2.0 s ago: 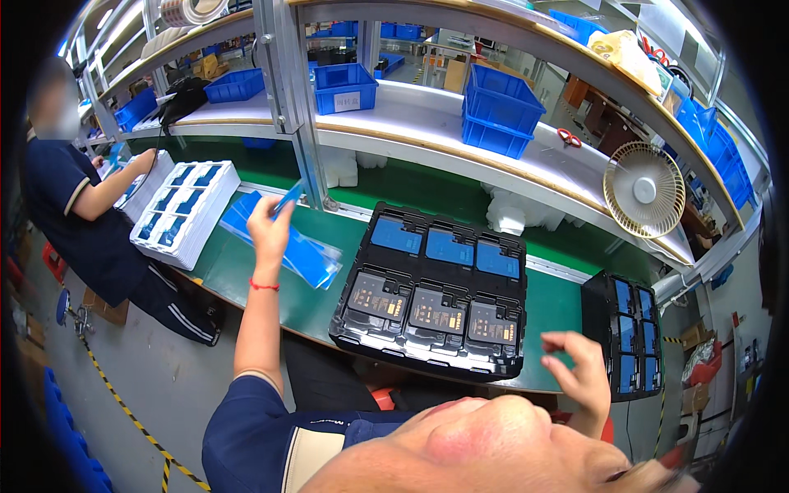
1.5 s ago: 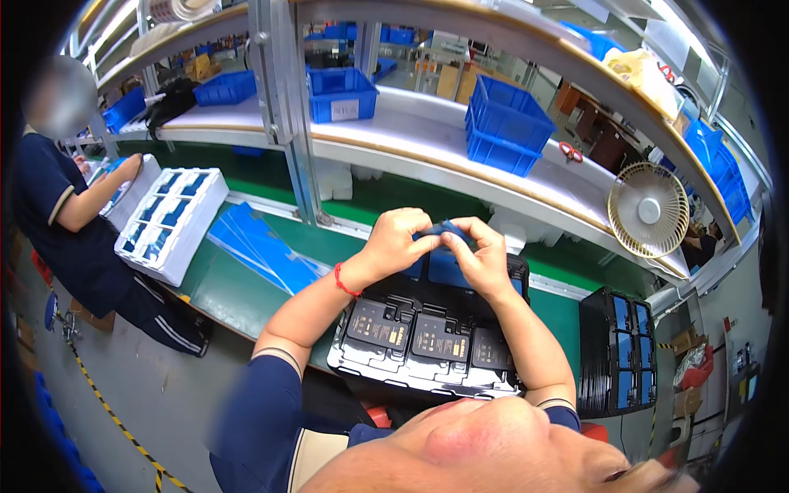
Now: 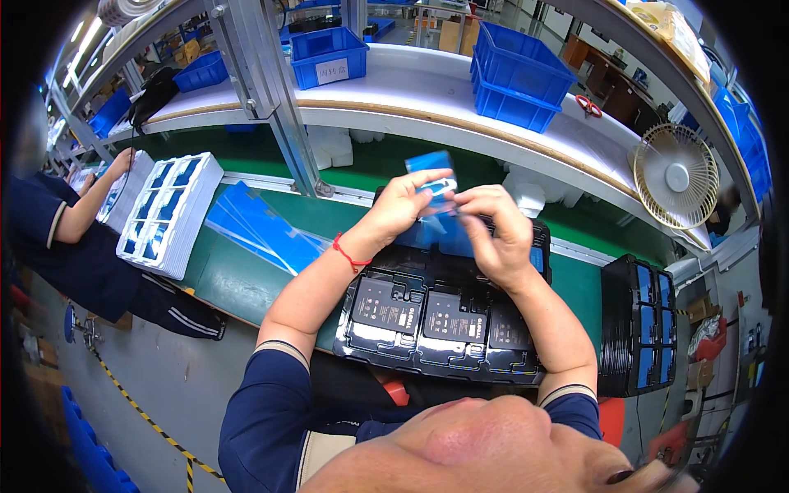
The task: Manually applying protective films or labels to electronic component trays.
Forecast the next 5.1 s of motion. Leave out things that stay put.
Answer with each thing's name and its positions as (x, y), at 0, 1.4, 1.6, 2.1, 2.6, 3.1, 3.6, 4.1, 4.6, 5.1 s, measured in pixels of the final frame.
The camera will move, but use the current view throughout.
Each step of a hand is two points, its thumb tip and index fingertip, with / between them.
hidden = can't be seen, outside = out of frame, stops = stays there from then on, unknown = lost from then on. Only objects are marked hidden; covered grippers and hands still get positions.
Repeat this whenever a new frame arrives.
clear film backing strip: (434, 197) (429, 171) (418, 164) (414, 175) (416, 172) (418, 173) (422, 178) (440, 221) (434, 223) (430, 243)
blue protective film: (432, 173) (477, 188) (523, 263) (518, 328) (517, 329) (516, 330) stops
blue protective film: hidden hidden hidden hidden hidden hidden hidden (446, 192) (449, 199) (460, 218)
left hand: (434, 191)/(448, 170) (439, 188)/(439, 189) (421, 172)/(429, 159) (417, 173)/(423, 151) (418, 174)/(425, 155) (418, 175)/(426, 158) (414, 169)/(424, 153) (445, 214)/(448, 151) (447, 226)/(461, 159) (448, 206)/(435, 215)
right hand: (464, 217)/(469, 210) (506, 201)/(510, 202) (550, 271)/(555, 274) (540, 326)/(548, 332) (540, 326)/(547, 331) (537, 328)/(544, 332) (535, 328)/(550, 317) (454, 216)/(466, 175) (463, 215)/(467, 194) (478, 209)/(482, 199)

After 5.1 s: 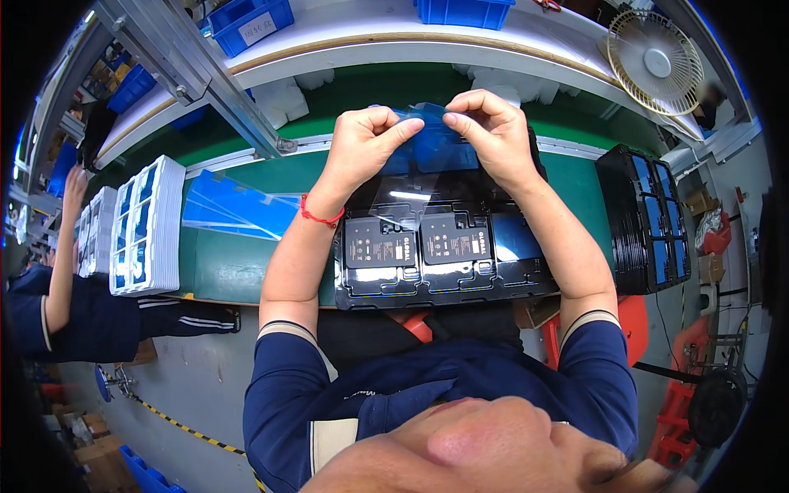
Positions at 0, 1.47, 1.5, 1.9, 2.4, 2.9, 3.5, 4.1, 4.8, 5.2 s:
clear film backing strip: (407, 166) (371, 161) (373, 161) (365, 169) stops
blue protective film: (432, 133) (457, 146) (457, 162) (459, 235) (459, 236) (458, 238) (452, 238) (449, 247) (457, 237) (458, 238)
left hand: (415, 124)/(404, 136) (350, 83)/(351, 77) (342, 80)/(343, 73) (325, 77)/(327, 66) (326, 78)/(328, 66) (328, 77)/(329, 65) (328, 78)/(329, 66) (325, 76)/(326, 65) (331, 77)/(332, 66) (334, 78)/(335, 67)
right hand: (448, 119)/(450, 107) (492, 147)/(496, 149) (493, 161)/(498, 163) (490, 227)/(498, 230) (490, 229)/(497, 232) (488, 232)/(494, 234) (488, 238)/(491, 236) (488, 245)/(492, 243) (490, 228)/(496, 234) (489, 229)/(497, 235)

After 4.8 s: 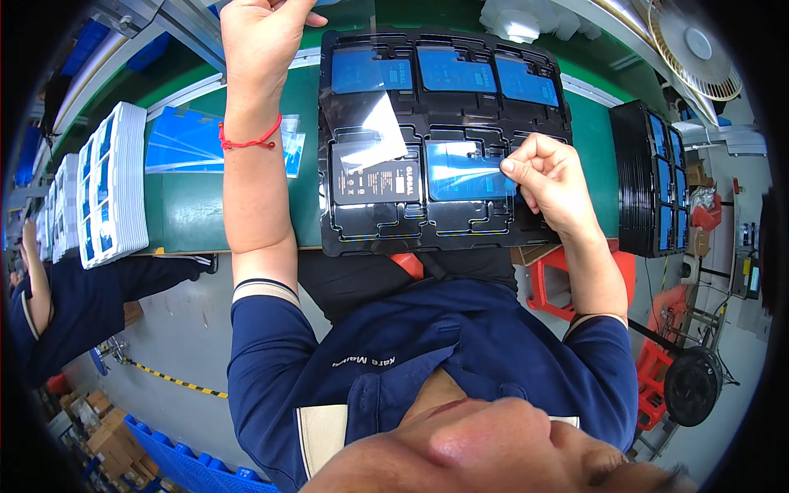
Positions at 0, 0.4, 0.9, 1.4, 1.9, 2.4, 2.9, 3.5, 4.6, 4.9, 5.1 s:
clear film backing strip: (360, 84) (361, 85) (358, 84) (359, 84) (377, 78) (376, 89) (360, 48) (383, 133) (192, 83) stops
blue protective film: hidden hidden hidden hidden outside (411, 17) (477, 7) (415, 28) (385, 167) stops
left hand: outside outside outside outside (398, 28)/outside (410, 21)/(398, 34) outside (383, 15)/(373, 9) outside outside outside
right hand: (505, 162)/(512, 170) (505, 164)/(513, 171) (499, 167)/(507, 174) (507, 157)/(519, 120) (427, 19)/outside (442, 25)/(439, 13) (470, 10)/outside (447, 26)/(457, 28) (413, 158)/(427, 161) stops

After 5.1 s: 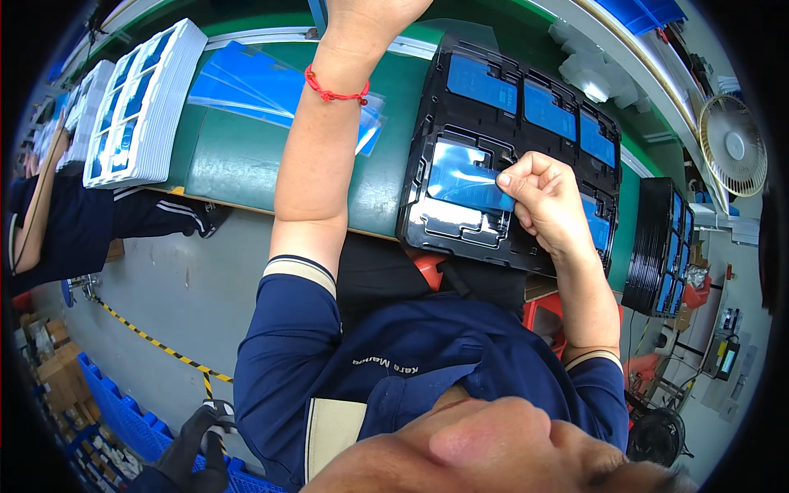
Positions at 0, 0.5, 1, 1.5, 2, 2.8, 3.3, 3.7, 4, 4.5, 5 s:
black plastic component tray: (524, 158) (524, 158) (524, 158) (527, 157) (528, 145) (630, 173) (665, 257) (664, 259) (669, 249) (676, 257) (678, 258)
clear film backing strip: (319, 15) (319, 12) (325, 7) outside outside outside outside outside outside outside outside
blue protective film: (595, 223) (595, 223) (595, 223) (589, 219) (600, 217) (644, 279) (655, 300) (656, 297) (659, 286) (669, 292) (675, 294)
blue protective film: (529, 196) (529, 196) (529, 196) (540, 195) (540, 185) (637, 200) (663, 255) (664, 256) (668, 247) (676, 254) (679, 255)
blue protective film: (470, 176) (468, 175) (467, 176) (472, 171) (466, 165) (601, 145) (670, 213) (672, 216) (677, 210) stops
right hand: (500, 176)/(509, 183) (497, 179)/(503, 184) (499, 191)/(513, 160) (614, 189)/(617, 195) (633, 189)/(628, 179) (668, 162)/(663, 147) (664, 315)/(666, 314) (660, 307)/(657, 307) (659, 301)/(658, 313) (661, 287)/(673, 298) (655, 280)/(667, 286)

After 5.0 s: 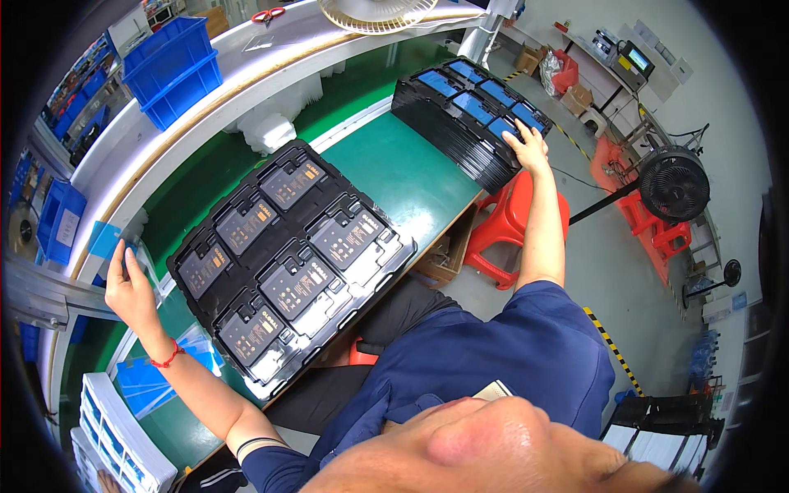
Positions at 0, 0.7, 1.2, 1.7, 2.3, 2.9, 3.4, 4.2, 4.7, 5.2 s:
clear film backing strip: (128, 251) (187, 260) (203, 256) (206, 261) (190, 288) (154, 249) (234, 310) (249, 303) stops
blue protective film: (106, 240) (159, 215) (194, 238) (201, 241) (189, 207) (202, 161) (192, 217) (294, 163) (304, 177) (303, 178)
left hand: (127, 250)/(121, 240) (176, 242)/(170, 222) (201, 245)/(183, 203) (198, 254)/(193, 204) (182, 248)/(163, 206) (129, 256)/(129, 239) (171, 231)/(188, 231) (220, 235)/(222, 221) (224, 238)/(228, 227) (224, 237)/(228, 226)
right hand: (503, 136)/(518, 121) (208, 256)/(188, 238) (211, 240)/(203, 227) (214, 250)/(208, 239) (206, 204)/(207, 205) (221, 146)/(223, 154) (219, 204)/(199, 197) (310, 148)/(317, 144) (319, 159)/(326, 154) (317, 159)/(324, 156)

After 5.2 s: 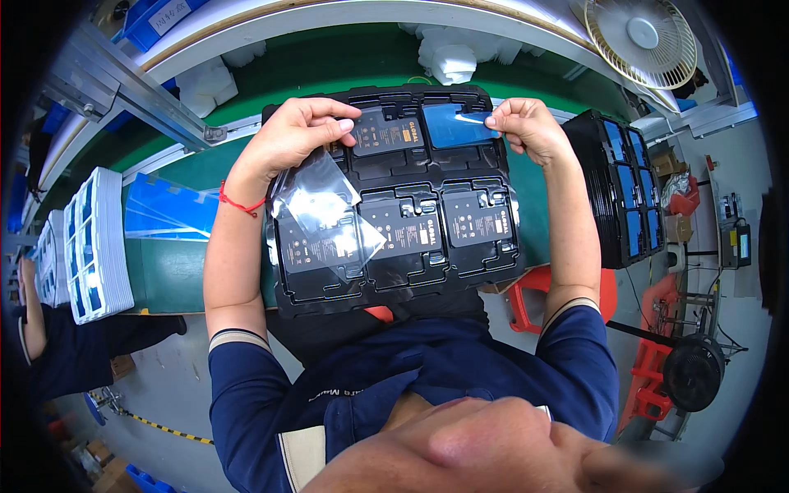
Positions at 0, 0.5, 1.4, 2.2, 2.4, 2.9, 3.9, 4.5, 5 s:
clear film backing strip: (324, 210) (325, 209) (327, 211) (332, 222) (448, 179) (537, 294) hidden hidden hidden
left hand: (351, 125)/(359, 116) (350, 125)/(359, 117) (349, 126)/(357, 118) (380, 221)/(370, 143) (299, 153)/(283, 80) (237, 161)/(210, 150) (233, 198)/(200, 196) (238, 213)/(208, 200) (222, 218)/(204, 207)
right hand: (486, 120)/(494, 121) (484, 120)/(494, 122) (485, 125)/(491, 126) (353, 224)/(336, 198) (550, 221)/(532, 213) (534, 295)/(530, 287) (513, 236)/(510, 237) (503, 278)/(499, 278) (494, 281)/(487, 280)

